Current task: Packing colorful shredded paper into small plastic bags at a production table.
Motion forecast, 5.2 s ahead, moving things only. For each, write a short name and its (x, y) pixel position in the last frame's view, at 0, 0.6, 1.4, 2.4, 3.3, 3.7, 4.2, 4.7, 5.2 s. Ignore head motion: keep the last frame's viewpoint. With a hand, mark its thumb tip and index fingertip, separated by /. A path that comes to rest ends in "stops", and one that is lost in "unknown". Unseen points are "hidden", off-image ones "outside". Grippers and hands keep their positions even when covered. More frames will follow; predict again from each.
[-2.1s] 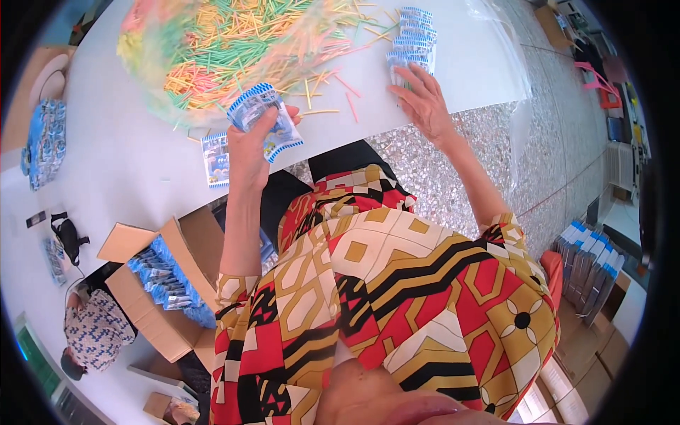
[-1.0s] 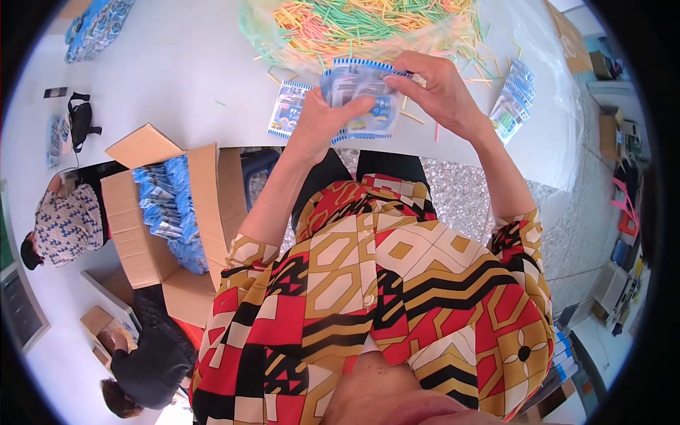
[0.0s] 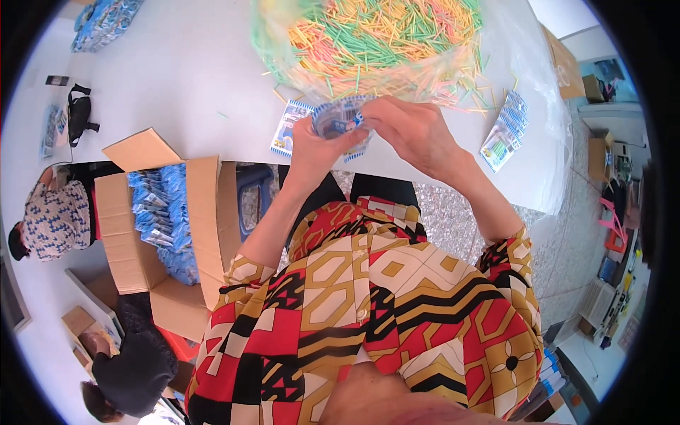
stack of blue-and-white plastic bags: (338, 123) (318, 123) hidden (321, 113) (341, 98) (351, 80) (353, 78) (356, 75) (337, 92)
small blue-and-white plastic bag: (354, 121) (329, 117) hidden (349, 106) (370, 99) (389, 77) (391, 78) (383, 60) (367, 91)
bunch of green paper sticks: hidden hidden hidden (400, 24) (388, 64) (390, 56) (383, 62) hidden hidden
left hand: (361, 131)/(355, 120) (345, 132)/(339, 114) unknown
right hand: (371, 126)/(367, 118) (382, 39)/(380, 35) (357, 33)/(355, 28) (385, 32)/(388, 22) (374, 80)/(368, 67) (393, 39)/(375, 46) (405, 31)/(377, 31) (382, 39)/(371, 30) (368, 59)/(363, 50)

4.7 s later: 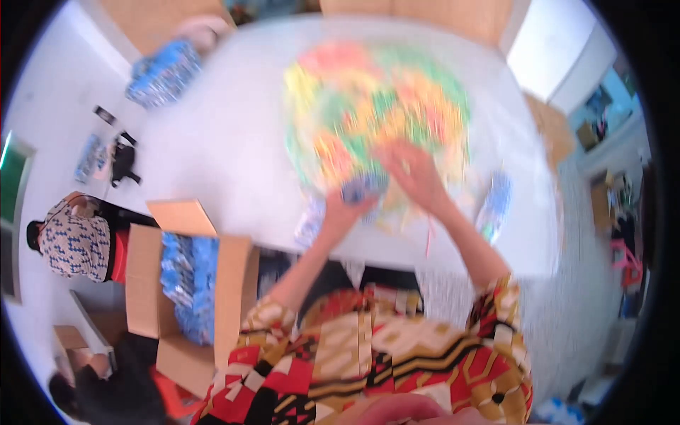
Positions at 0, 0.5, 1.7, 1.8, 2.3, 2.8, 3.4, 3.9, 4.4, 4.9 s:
stack of blue-and-white plastic bags: (359, 189) (342, 206) (342, 221) (336, 224) (349, 227) (359, 225) (334, 234) (321, 230) (332, 246) (324, 239)
small blue-and-white plastic bag: (376, 186) (362, 221) (405, 280) (434, 269) (466, 245) (459, 255) stops
small blue-and-white plastic bag: hidden hidden hidden hidden hidden hidden (360, 236) (347, 238) (356, 251) (353, 246)
bunch of green paper sticks: hidden hidden (395, 230) (422, 222) (451, 237) hidden hidden hidden hidden hidden
left hand: (368, 200)/(360, 184) (359, 217)/(352, 200) (363, 231)/(359, 216) (357, 228)/(353, 221) (361, 225)/(364, 219) (373, 231)/(371, 218) (354, 237)/(354, 223) (342, 235)/(338, 225) (353, 251)/(349, 239) (348, 245)/(343, 233)
right hand: (378, 160)/(370, 152) (366, 181)/(363, 172) (420, 213)/(417, 211) (444, 213)/(440, 208) (469, 229)/(468, 225) (458, 217)/(460, 201) (366, 219)/(368, 217) (363, 230)/(358, 215) (358, 249)/(357, 240) (348, 232)/(350, 228)

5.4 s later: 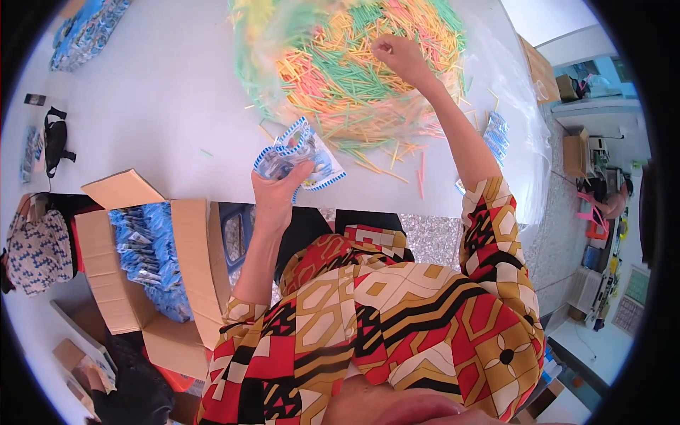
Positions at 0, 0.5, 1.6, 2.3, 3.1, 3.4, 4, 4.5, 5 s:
stack of blue-and-white plastic bags: (283, 163) (282, 164) (287, 161) (294, 152) (324, 137) (330, 112) (329, 101) (328, 104) (326, 106)
small blue-and-white plastic bag: (313, 157) (308, 155) (326, 157) (338, 154) (367, 157) (370, 133) (373, 114) (370, 120) (373, 140)
bunch of green and yellow paper sticks: hidden hidden (348, 40) (385, 44) (374, 99) (369, 82) (356, 84) (351, 95) (350, 103)
left hand: (310, 165)/(297, 144) (309, 166)/(297, 145) (315, 165)/(303, 143) (325, 157)/(316, 139) (349, 143)/(343, 133) (350, 122)/(344, 115) (354, 108)/(349, 101) (351, 112)/(347, 107) (350, 115)/(344, 110)
right hand: (376, 52)/(377, 50) (336, 43)/(336, 38) (343, 49)/(344, 46) (376, 53)/(380, 57) (365, 115)/(362, 104) (359, 89)/(359, 81) (380, 57)/(374, 51) (369, 82)/(358, 73) (367, 95)/(364, 78)

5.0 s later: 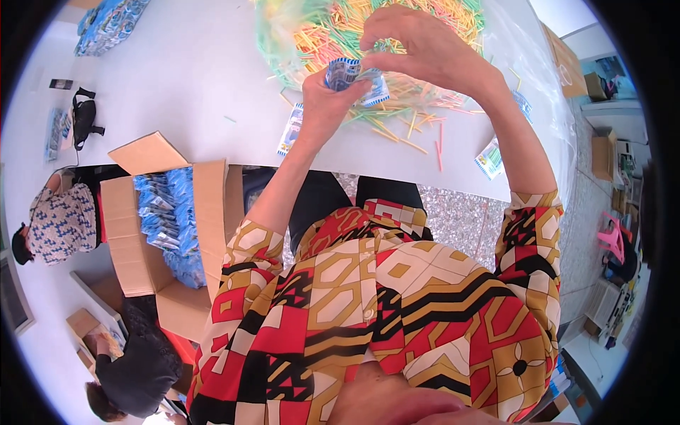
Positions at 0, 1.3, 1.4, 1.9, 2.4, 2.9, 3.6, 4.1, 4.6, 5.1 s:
stack of blue-and-white plastic bags: (343, 75) (340, 78) (341, 79) (325, 97) (344, 108) (354, 113) (335, 118) (329, 121) (332, 136) (335, 163)
small blue-and-white plastic bag: (373, 85) (368, 82) (372, 82) (440, 97) (504, 147) (490, 153) stops
small blue-and-white plastic bag: hidden hidden hidden hidden hidden hidden (368, 120) (357, 119) (352, 141) (359, 162)
bunch of green and yellow paper sticks: (368, 72) (371, 58) (375, 58) (418, 98) (477, 146) hidden hidden hidden hidden hidden
left hand: (367, 84)/(362, 80) (368, 88)/(363, 75) (367, 88)/(362, 76) (337, 84)/(345, 86) (354, 95)/(363, 91) (372, 113)/(370, 103) (362, 119)/(360, 109) (356, 126)/(352, 117) (354, 143)/(350, 135) (355, 172)/(352, 162)
right hand: (376, 57)/(374, 43) (389, 63)/(376, 56) (390, 69)/(381, 67) (443, 93)/(438, 88) (491, 137)/(485, 131) (500, 148)/(508, 140) (380, 107)/(383, 103) (374, 115)/(368, 92) (371, 147)/(367, 134) (380, 157)/(376, 151)

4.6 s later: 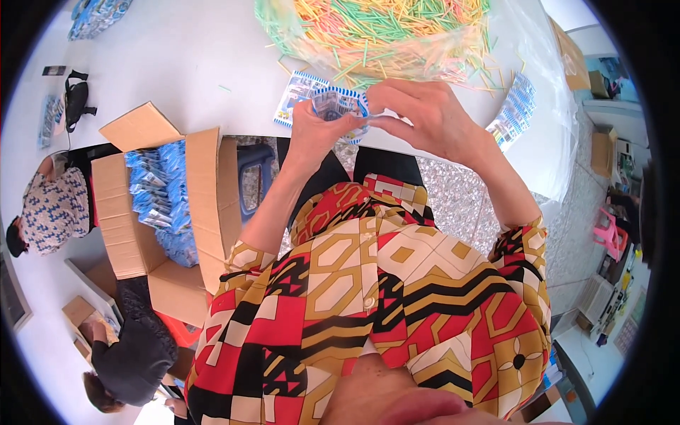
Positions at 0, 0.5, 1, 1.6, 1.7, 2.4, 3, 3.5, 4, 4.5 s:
stack of blue-and-white plastic bags: (335, 107) (337, 137) (296, 127) (304, 118) (304, 117) (311, 109) (316, 107) (316, 105) (321, 88) (326, 81)
small blue-and-white plastic bag: (357, 114) (363, 137) (321, 124) (331, 116) (332, 114) (341, 108) (345, 106) (345, 105) (352, 87) (355, 83)
left hand: (359, 116)/(355, 107) (359, 146)/(355, 136) (321, 131)/(310, 110) (332, 123)/(321, 103) (333, 122)/(322, 102) (341, 115)/(334, 97) (348, 115)/(342, 95) (345, 112)/(335, 90) (352, 97)/(346, 77) (355, 88)/(351, 76)
right hand: (379, 121)/(375, 107) (386, 132)/(383, 126) (455, 128)/(443, 115) (416, 85)/(416, 81) (414, 75)/(414, 71) (400, 34)/(400, 24) (403, 30)/(408, 25) (398, 14)/(403, 12) (401, 15)/(404, 12) (400, 15)/(400, 7)

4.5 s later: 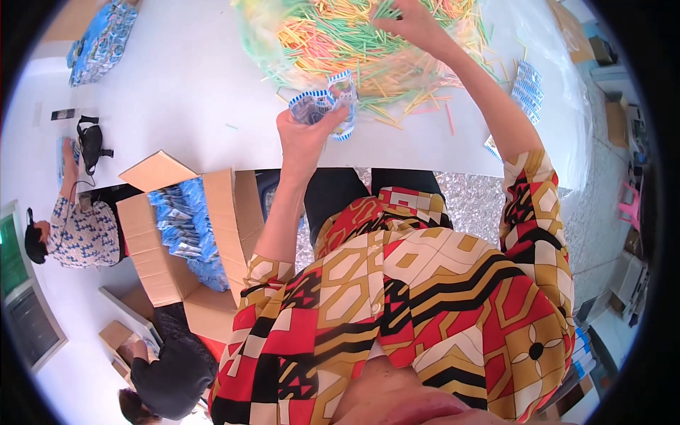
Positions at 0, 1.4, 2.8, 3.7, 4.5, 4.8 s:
stack of blue-and-white plastic bags: (313, 108) (339, 81) (329, 80) (343, 95) (358, 106) (353, 103)
small blue-and-white plastic bag: (341, 104) (362, 86) (351, 87) (490, 115) (492, 131) (492, 131)
bunch of green paper sticks: (386, 13) (367, 54) (356, 51) (486, 115) hidden hidden
left hand: (342, 109)/(336, 99) (367, 84)/(362, 77) (356, 85)/(350, 72) (351, 83)/(362, 79) (383, 114)/(382, 104) (368, 105)/(366, 89)
right hand: (374, 25)/(373, 16) (363, 35)/(354, 34) (367, 45)/(360, 44) (509, 109)/(505, 102) (393, 109)/(397, 101) (405, 93)/(407, 89)

